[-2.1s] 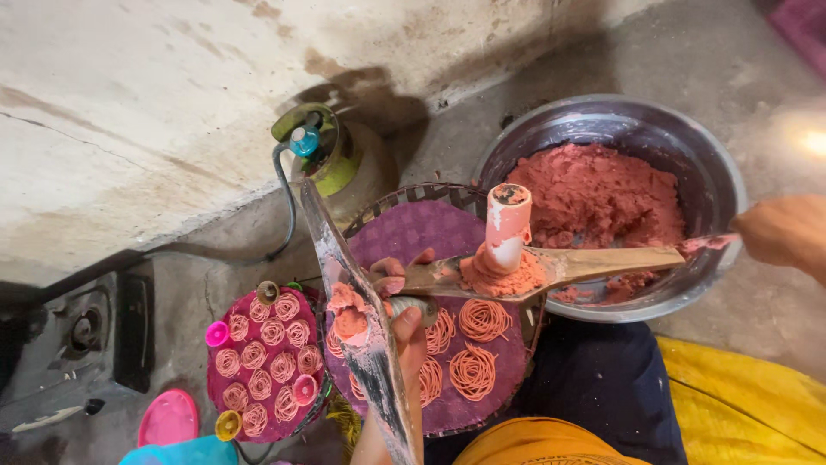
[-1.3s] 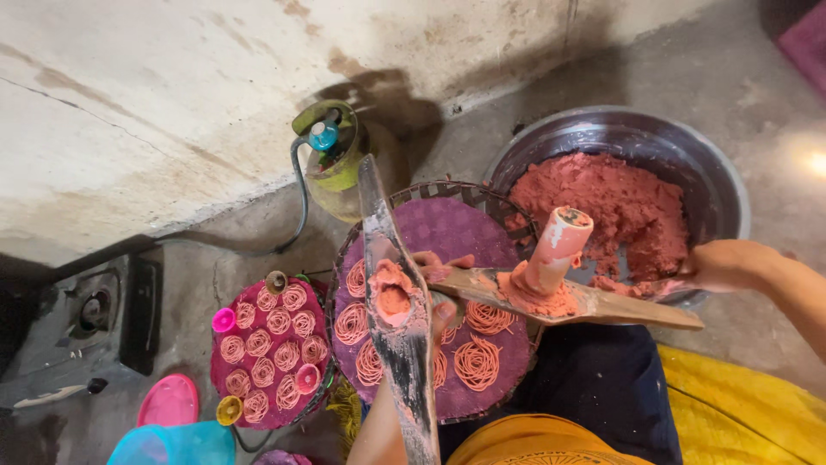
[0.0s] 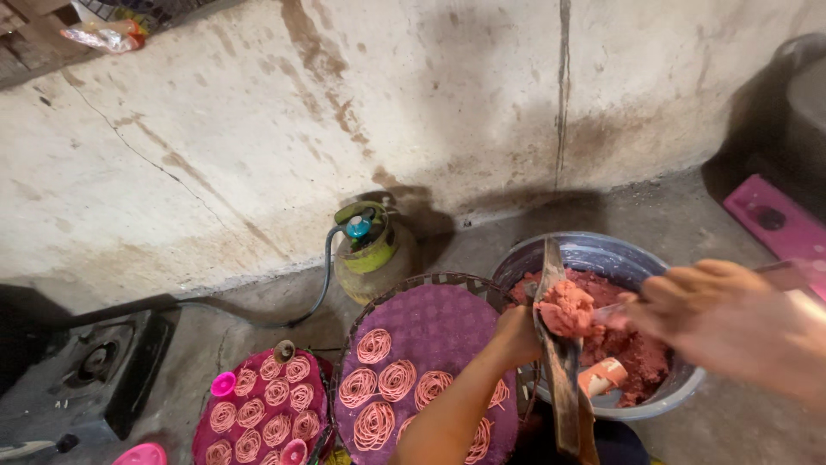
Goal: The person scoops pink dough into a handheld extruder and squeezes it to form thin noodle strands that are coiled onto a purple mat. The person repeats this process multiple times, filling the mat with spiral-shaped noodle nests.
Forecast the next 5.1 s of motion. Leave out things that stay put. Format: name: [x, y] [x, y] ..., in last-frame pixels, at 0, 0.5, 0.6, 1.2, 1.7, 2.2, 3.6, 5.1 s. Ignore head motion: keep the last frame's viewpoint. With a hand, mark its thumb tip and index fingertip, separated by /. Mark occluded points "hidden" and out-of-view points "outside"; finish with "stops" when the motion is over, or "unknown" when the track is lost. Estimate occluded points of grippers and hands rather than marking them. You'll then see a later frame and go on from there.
wooden handheld noodle extruder: [558, 325] [565, 328] [568, 325] [550, 316] [537, 307] [546, 307] [493, 292] [480, 316]
flat dough spatula: [626, 313] [643, 294] [625, 297] [660, 276] [652, 274] [588, 317] [642, 307] hidden
left hand: [553, 334]/[549, 325] [556, 336]/[554, 323] [557, 333]/[555, 320] [551, 318]/[544, 299] [548, 314]/[534, 294] [564, 312]/[564, 287] [503, 278]/[508, 267] [451, 357]/[444, 300]
right hand: [655, 328]/[623, 301] [690, 307]/[666, 277] [657, 308]/[629, 287] [706, 285]/[689, 255] [703, 288]/[686, 258] [629, 345]/[636, 347] [675, 326]/[683, 317] [551, 372]/[533, 352]

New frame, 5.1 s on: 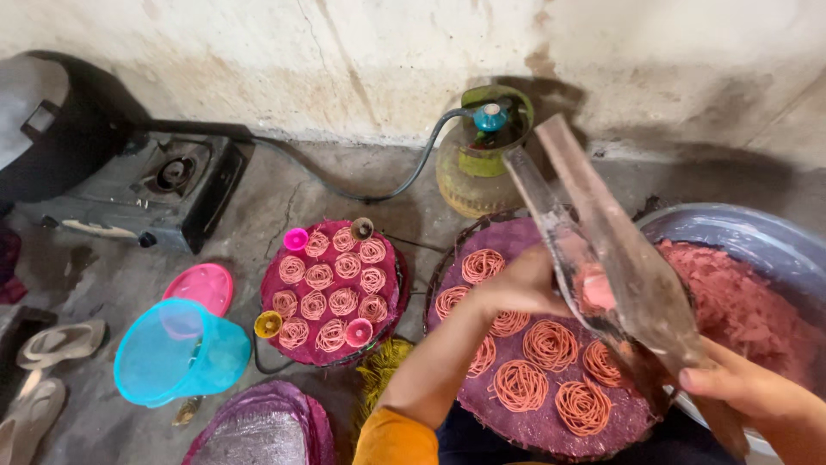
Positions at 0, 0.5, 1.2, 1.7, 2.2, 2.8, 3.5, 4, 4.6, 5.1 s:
wooden handheld noodle extruder: [626, 278] [612, 259] [582, 252] [587, 257] [570, 274] [587, 269] [623, 282] [621, 291] [615, 293] [614, 280]
left hand: [584, 315]/[604, 249] [467, 140]/[516, 141] [428, 151]/[460, 165] [438, 151]/[466, 169] [430, 179]/[469, 175] [537, 261]/[537, 285] [485, 150]/[551, 137] [490, 166]/[535, 150] [469, 161]/[513, 146] [463, 152]/[508, 136]
right hand: [690, 369]/[653, 330] [692, 319]/[646, 318] [643, 310]/[640, 295] [656, 328]/[654, 303] [627, 342]/[618, 320] [624, 329]/[619, 314] [678, 367]/[662, 348] [663, 332]/[667, 342] [667, 361]/[675, 363] [662, 350]/[676, 321]

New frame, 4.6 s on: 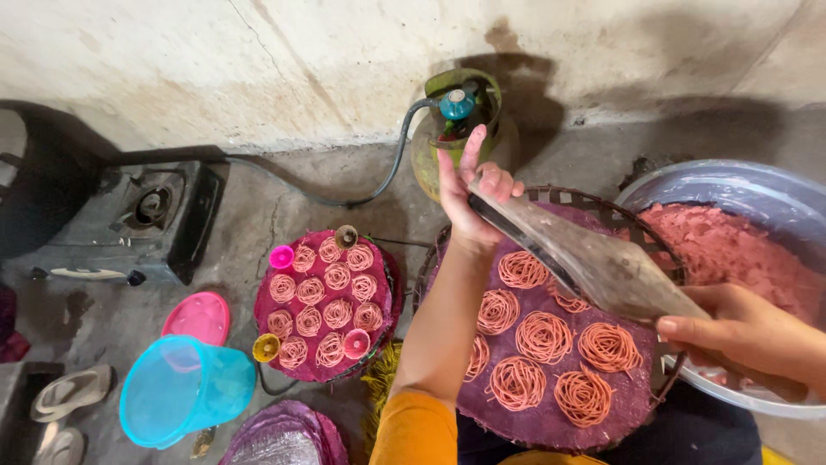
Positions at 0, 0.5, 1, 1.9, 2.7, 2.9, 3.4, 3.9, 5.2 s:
wooden handheld noodle extruder: [607, 269] [604, 256] [606, 289] [647, 257] [392, 367] [371, 373] [455, 372] [653, 341] [696, 386]
round bamboo tray with purple mat: [549, 323] [549, 323] [549, 323] [549, 323] [532, 316] [534, 323] [564, 324] stops
left hand: [437, 154]/[481, 132] [428, 145]/[472, 122] [485, 196]/[541, 196] [573, 274]/[565, 248] [432, 348]/[423, 321] [409, 367]/[401, 342] [493, 366]/[485, 346] [543, 253]/[608, 233] [522, 228]/[573, 233]
right hand: [670, 329]/[679, 329] [663, 321]/[675, 287] [654, 343]/[651, 329] [686, 314]/[682, 306] [661, 320]/[656, 318] [636, 408]/[628, 405] [607, 451]/outside [753, 422]/outside [821, 458]/[784, 438]

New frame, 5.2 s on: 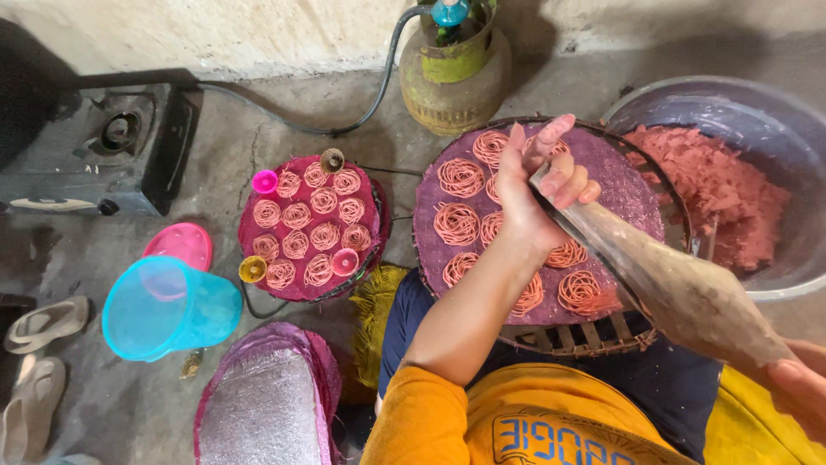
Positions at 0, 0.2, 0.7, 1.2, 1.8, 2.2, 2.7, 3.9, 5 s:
wooden handheld noodle extruder: [665, 284] [659, 270] [617, 306] [642, 311] [596, 322] [615, 298] [596, 251] [448, 272] [535, 247]
left hand: [515, 126]/[566, 124] [496, 99]/[549, 99] [473, 140]/[511, 160] [546, 181]/[606, 200] [570, 290]/[569, 285] [575, 304]/[566, 311] [599, 274]/[613, 242] [475, 252]/[465, 224] [553, 270]/[527, 232]
right hand: [764, 350]/[734, 341] [749, 336]/[727, 323] [697, 369]/[676, 352] [725, 382]/[695, 371] [665, 387]/[653, 363] [677, 371]/[663, 351] [646, 332]/[625, 317] [595, 263]/[599, 251] [614, 218]/[616, 174]

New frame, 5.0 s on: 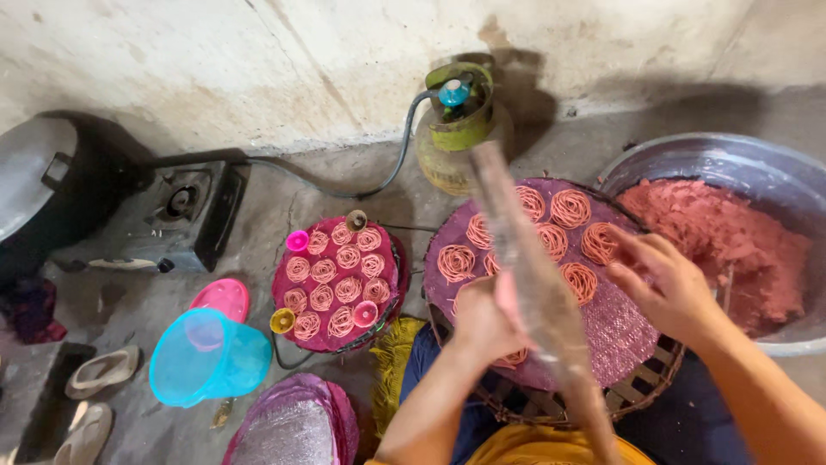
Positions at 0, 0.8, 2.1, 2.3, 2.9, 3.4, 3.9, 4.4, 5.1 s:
wooden handheld noodle extruder: [539, 300] [737, 306] [554, 253] [563, 254] [733, 227] [742, 225] [715, 207] [730, 207] [656, 201]
flat dough spatula: [724, 287] hidden [799, 297] outside outside outside outside outside outside
left hand: [559, 321]/[532, 285] [697, 344]/[700, 319] [615, 227]/[606, 196] [622, 245]/[607, 214] [711, 252]/[735, 202] [734, 231]/[740, 198] [724, 202]/[710, 160] [751, 209]/[742, 173] [698, 198]/[683, 173]
right hand: [614, 270]/[612, 229] [753, 326]/[787, 286] [807, 319]/[806, 314] outside outside outside outside outside outside

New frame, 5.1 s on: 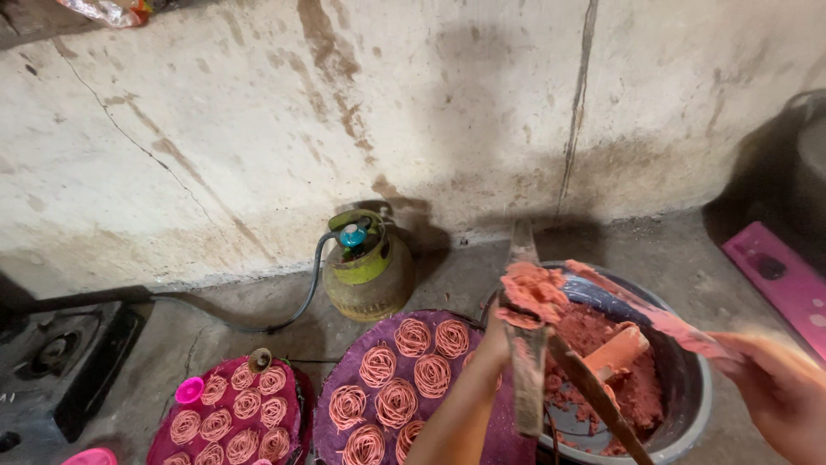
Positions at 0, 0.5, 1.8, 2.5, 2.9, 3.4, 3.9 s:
wooden handheld noodle extruder: [527, 323] [551, 324] [571, 350] [572, 333] [563, 326] [553, 327] [498, 295]
flat dough spatula: [671, 325] [626, 363] [665, 310] [613, 297] [622, 304] [639, 324] [644, 357]
left hand: [555, 319]/[542, 298] [555, 313]/[543, 303] [568, 352]/[562, 340] [570, 327]/[556, 301] [560, 326]/[549, 306] [565, 328]/[564, 308] [489, 310]/[497, 287]
right hand: [713, 354]/[707, 327] [669, 396]/[668, 358] [672, 323]/[675, 313] [655, 330]/[655, 331] [660, 335]/[677, 325] [669, 354]/[678, 354] [654, 369]/[648, 356]

